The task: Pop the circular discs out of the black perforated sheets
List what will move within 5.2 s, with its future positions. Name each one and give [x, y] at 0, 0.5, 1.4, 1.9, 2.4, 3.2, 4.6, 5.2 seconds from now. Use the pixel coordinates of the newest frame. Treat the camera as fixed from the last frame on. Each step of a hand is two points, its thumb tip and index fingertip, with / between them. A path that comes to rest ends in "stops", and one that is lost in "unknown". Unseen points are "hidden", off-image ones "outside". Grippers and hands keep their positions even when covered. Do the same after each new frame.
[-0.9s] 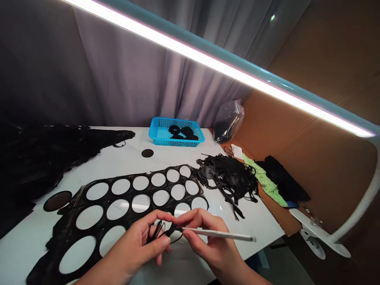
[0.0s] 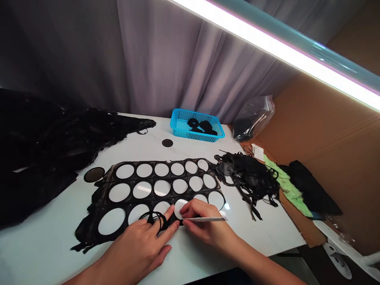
flat silver pick tool: [205, 219] [214, 197] [198, 189] [197, 202] [212, 149] [193, 174] [175, 174] [201, 143]
bunch of black rubber rings: [154, 220] [154, 219] [162, 201] [165, 204] [164, 203] [162, 185] [144, 189] [142, 188]
left hand: [162, 239]/[179, 222] [162, 243]/[178, 224] [169, 217]/[176, 201] [168, 217]/[176, 203] [167, 217]/[176, 206] [168, 198]/[174, 181] [154, 201]/[158, 183] [151, 202]/[154, 184]
right hand: [188, 220]/[193, 224] [203, 182]/[200, 186] [182, 195]/[188, 200] [182, 199]/[183, 203] [201, 148]/[203, 153] [178, 178]/[179, 181] [161, 180]/[164, 183] [185, 143]/[191, 148]

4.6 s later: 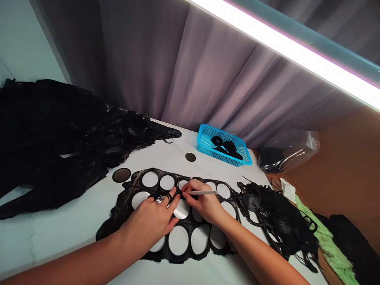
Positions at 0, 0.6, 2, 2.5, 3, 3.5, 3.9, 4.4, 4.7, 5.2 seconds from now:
flat silver pick tool: [200, 192] [234, 166] [230, 187] [212, 223] [203, 253] [237, 194] [236, 195] [192, 267] [190, 271] [211, 193]
black sheet with open round holes: [171, 212] [171, 212] [173, 212] [175, 217] [175, 217] [182, 216] [183, 221] [183, 223] [183, 223] [179, 223]
bunch of black rubber rings: [165, 199] [164, 197] [158, 222] [152, 260] [151, 263] [147, 263] outside outside outside [120, 282]
left hand: [173, 215]/[179, 196] [171, 216]/[176, 196] [161, 240]/[174, 222] [157, 278]/[173, 257] [155, 278]/[173, 258] [152, 279]/[172, 261] outside outside/[155, 269] outside/[155, 272] outside/[155, 272]
right hand: [185, 194]/[187, 198] [216, 161]/[221, 168] [216, 181]/[217, 188] [187, 239]/[199, 238] [183, 256]/[190, 264] [222, 188]/[223, 193] [212, 195]/[221, 202] [167, 269]/[175, 278] [167, 266]/[173, 279] [201, 189]/[203, 197]

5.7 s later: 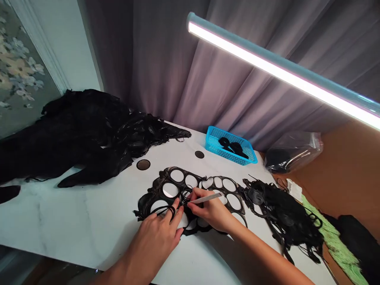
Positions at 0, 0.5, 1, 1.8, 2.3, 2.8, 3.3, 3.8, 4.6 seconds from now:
flat silver pick tool: [205, 199] [220, 180] [208, 202] [205, 235] [215, 161] [208, 178] [200, 202] [203, 155] [193, 177]
bunch of black rubber rings: [165, 211] [164, 212] [165, 212] [164, 212] [171, 193] [173, 191] [173, 191] [164, 185] [163, 187]
left hand: [175, 224]/[183, 206] [174, 223]/[183, 207] [174, 224]/[184, 209] [173, 222]/[182, 209] [179, 207]/[188, 192] [182, 203]/[188, 191] [181, 203]/[186, 192] [173, 196]/[176, 182] [172, 197]/[175, 186]
right hand: [190, 206]/[196, 209] [201, 182]/[208, 186] [191, 206]/[197, 208] [192, 206]/[191, 214] [199, 167]/[206, 169] [194, 186]/[200, 187] [196, 186]/[196, 188] [190, 163]/[194, 165] [181, 183]/[186, 184]

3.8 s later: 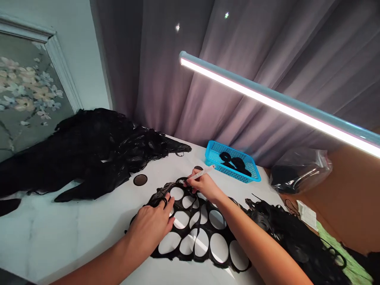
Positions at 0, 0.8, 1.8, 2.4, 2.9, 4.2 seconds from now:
flat silver pick tool: [201, 173] [190, 195] [184, 200] [178, 240] [195, 187] [223, 186]
bunch of black rubber rings: [160, 203] [160, 205] [144, 226] [144, 227] [129, 238] [120, 255]
left hand: [169, 216]/[173, 200] [167, 217]/[172, 204] [151, 243]/[162, 224] [149, 242]/[163, 225] [142, 251]/[155, 228] [128, 271]/[147, 248]
right hand: [188, 181]/[192, 182] [177, 202]/[182, 203] [166, 213]/[175, 212] [166, 223]/[169, 230] [177, 193]/[183, 197] [205, 182]/[211, 190]

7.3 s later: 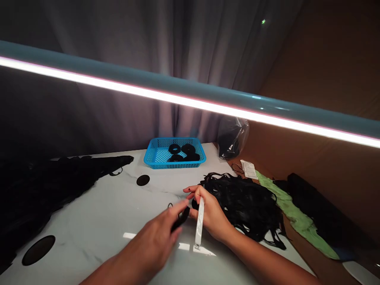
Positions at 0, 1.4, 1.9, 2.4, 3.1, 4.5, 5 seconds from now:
flat silver pick tool: [199, 223] [245, 198] hidden hidden [105, 267] [205, 237] [195, 213]
black sheet filled with discs: hidden hidden hidden [74, 186] [37, 243] [125, 278] [125, 264]
bunch of black rubber rings: [180, 218] [174, 145] [169, 153] stops
left hand: [176, 227]/[188, 200] [179, 137]/[177, 133] unknown
right hand: [186, 210]/[201, 205] [234, 181]/[244, 186] unknown

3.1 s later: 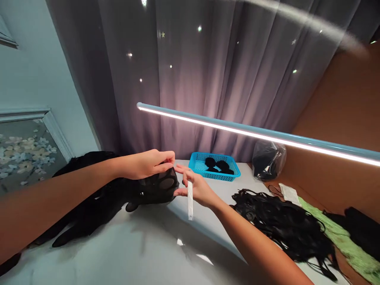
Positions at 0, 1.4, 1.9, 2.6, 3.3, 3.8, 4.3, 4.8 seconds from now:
flat silver pick tool: [190, 200] [241, 223] [232, 208] [238, 197] [232, 198] [234, 200] [232, 204] [261, 191]
black sheet filled with discs: [151, 187] [177, 238] [174, 233] [171, 228] stops
right hand: [173, 195]/[189, 187] [235, 212]/[243, 214] [218, 201]/[230, 199] [219, 195]/[221, 199] [218, 204]/[225, 207] [219, 205]/[226, 209] [218, 207]/[224, 211] [245, 190]/[249, 195]

